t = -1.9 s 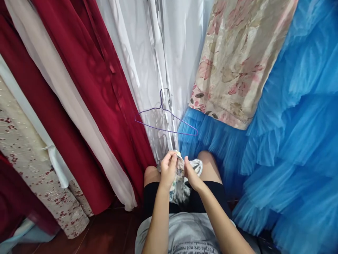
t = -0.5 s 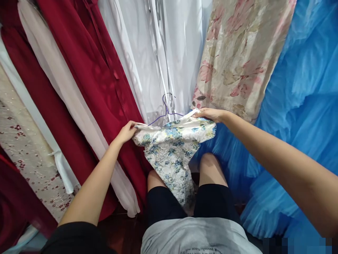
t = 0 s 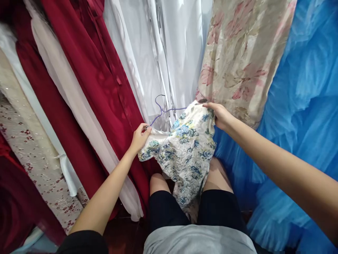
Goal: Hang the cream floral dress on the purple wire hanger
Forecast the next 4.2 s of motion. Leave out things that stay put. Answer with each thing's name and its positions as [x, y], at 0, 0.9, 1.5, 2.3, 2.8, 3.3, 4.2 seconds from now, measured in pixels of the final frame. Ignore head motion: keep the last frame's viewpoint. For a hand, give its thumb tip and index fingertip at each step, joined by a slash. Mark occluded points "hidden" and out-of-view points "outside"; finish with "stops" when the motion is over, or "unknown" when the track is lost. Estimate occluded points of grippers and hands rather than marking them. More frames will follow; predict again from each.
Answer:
cream floral dress: [182, 154] [179, 156] [181, 160] [181, 159] [179, 162] [178, 160] [182, 156]
purple wire hanger: [165, 115] [184, 115] [176, 127] stops
right hand: [202, 105]/[201, 111] [200, 132]/[204, 118] [214, 151]/[220, 141] [184, 170]/[185, 177] [186, 176]/[185, 180] [181, 168]/[183, 170] [186, 162]/[189, 167]

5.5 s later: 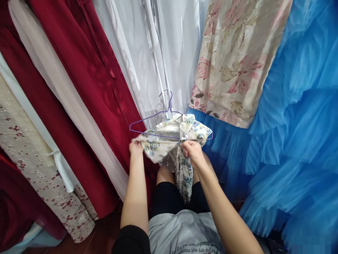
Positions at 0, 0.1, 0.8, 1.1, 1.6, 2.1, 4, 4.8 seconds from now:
cream floral dress: [174, 147] [177, 152] [181, 184] [208, 183] [181, 155] [175, 148] [166, 158] [166, 158]
left hand: [133, 136]/[136, 135] [142, 145]/[144, 143] [178, 154]/[181, 155] [191, 193]/[184, 194] [154, 157]/[153, 158] [135, 123]/[138, 122] unknown
right hand: [181, 144]/[184, 148] [188, 145]/[189, 149] [183, 162]/[175, 170] [210, 162]/[214, 165] [188, 113]/[189, 113] [190, 115]/[188, 115] [181, 167]/[185, 175] [178, 165]/[180, 173]

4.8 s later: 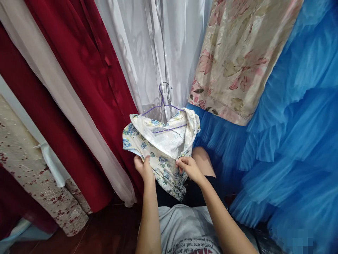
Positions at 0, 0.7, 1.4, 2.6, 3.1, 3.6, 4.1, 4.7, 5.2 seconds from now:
cream floral dress: [164, 154] [165, 146] [170, 147] [173, 148] [174, 146] [173, 149] [171, 150] [172, 149] [169, 141]
left hand: [149, 155]/[143, 153] [177, 162]/[181, 163] [176, 141]/[178, 142] [172, 136]/[168, 135] [168, 125]/[168, 126] [168, 117]/[168, 118] [160, 117]/[165, 116] [164, 116]/[166, 116] [126, 110]/[126, 110]
right hand: [176, 161]/[177, 168] [178, 160]/[180, 169] [178, 166]/[186, 169] [176, 185]/[184, 187] [181, 182]/[188, 184] [182, 155]/[187, 163] [168, 122]/[171, 127] [166, 114]/[167, 121] [164, 129]/[168, 137]

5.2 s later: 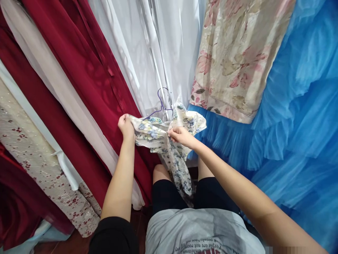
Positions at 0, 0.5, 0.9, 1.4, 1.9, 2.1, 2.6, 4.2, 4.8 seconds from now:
cream floral dress: [172, 143] [183, 156] [187, 176] [211, 175] [183, 152] [182, 156] [174, 150] [176, 146] [178, 151]
purple wire hanger: [163, 113] [163, 113] [163, 113] [163, 113] [163, 113] [163, 113] [163, 113] [183, 107] [170, 117]
left hand: [129, 116]/[130, 116] [161, 145]/[160, 147] [192, 146]/[191, 146] [199, 181]/[200, 175] [161, 147]/[162, 148] [154, 150]/[152, 154] [138, 120]/[135, 117] [148, 135]/[161, 134] [173, 159]/[165, 153]
right hand: [166, 132]/[171, 139] [199, 138]/[201, 144] [198, 150]/[195, 157] [210, 143]/[209, 147] [186, 110]/[186, 109] [182, 116]/[184, 115] [185, 114]/[186, 114] [201, 128]/[206, 115] [195, 137]/[192, 124]

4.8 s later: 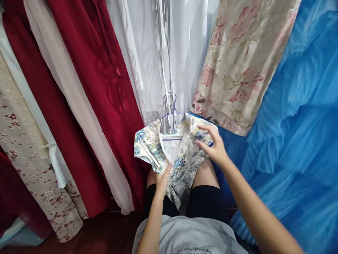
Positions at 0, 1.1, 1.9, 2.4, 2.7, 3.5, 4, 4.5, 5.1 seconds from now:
cream floral dress: [175, 155] [178, 153] [177, 152] [179, 154] [180, 150] [195, 184] [219, 179] [212, 186] [216, 182]
left hand: [170, 164]/[162, 157] [184, 179]/[185, 182] [185, 184]/[184, 184] [178, 117]/[177, 123] [147, 109]/[148, 112] [197, 152]/[196, 155] [202, 200]/[200, 202] [196, 194]/[184, 191] [204, 190]/[203, 181]
right hand: [195, 143]/[193, 130] [185, 169]/[185, 172] [179, 126]/[181, 127] [180, 125]/[185, 131] [175, 146]/[181, 150] [184, 183]/[178, 172] [215, 159]/[215, 159] [214, 172]/[215, 172] [214, 168]/[214, 169]

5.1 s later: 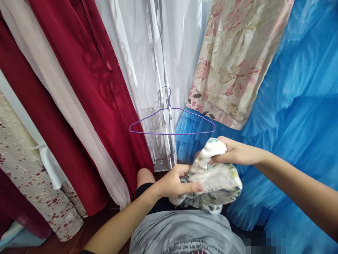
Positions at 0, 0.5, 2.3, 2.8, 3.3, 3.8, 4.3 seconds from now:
cream floral dress: [211, 178] [190, 153] hidden hidden [160, 155] [163, 154] [165, 154]
purple wire hanger: [171, 120] [171, 120] hidden hidden [163, 118] stops
left hand: [200, 185]/[199, 177] [160, 161]/[158, 164] unknown
right hand: [209, 163]/[210, 164] [204, 111]/[205, 111] [216, 169]/[206, 180] [202, 171]/[196, 184] [172, 154]/[178, 163] [172, 169]/[174, 174] [179, 165]/[182, 170]

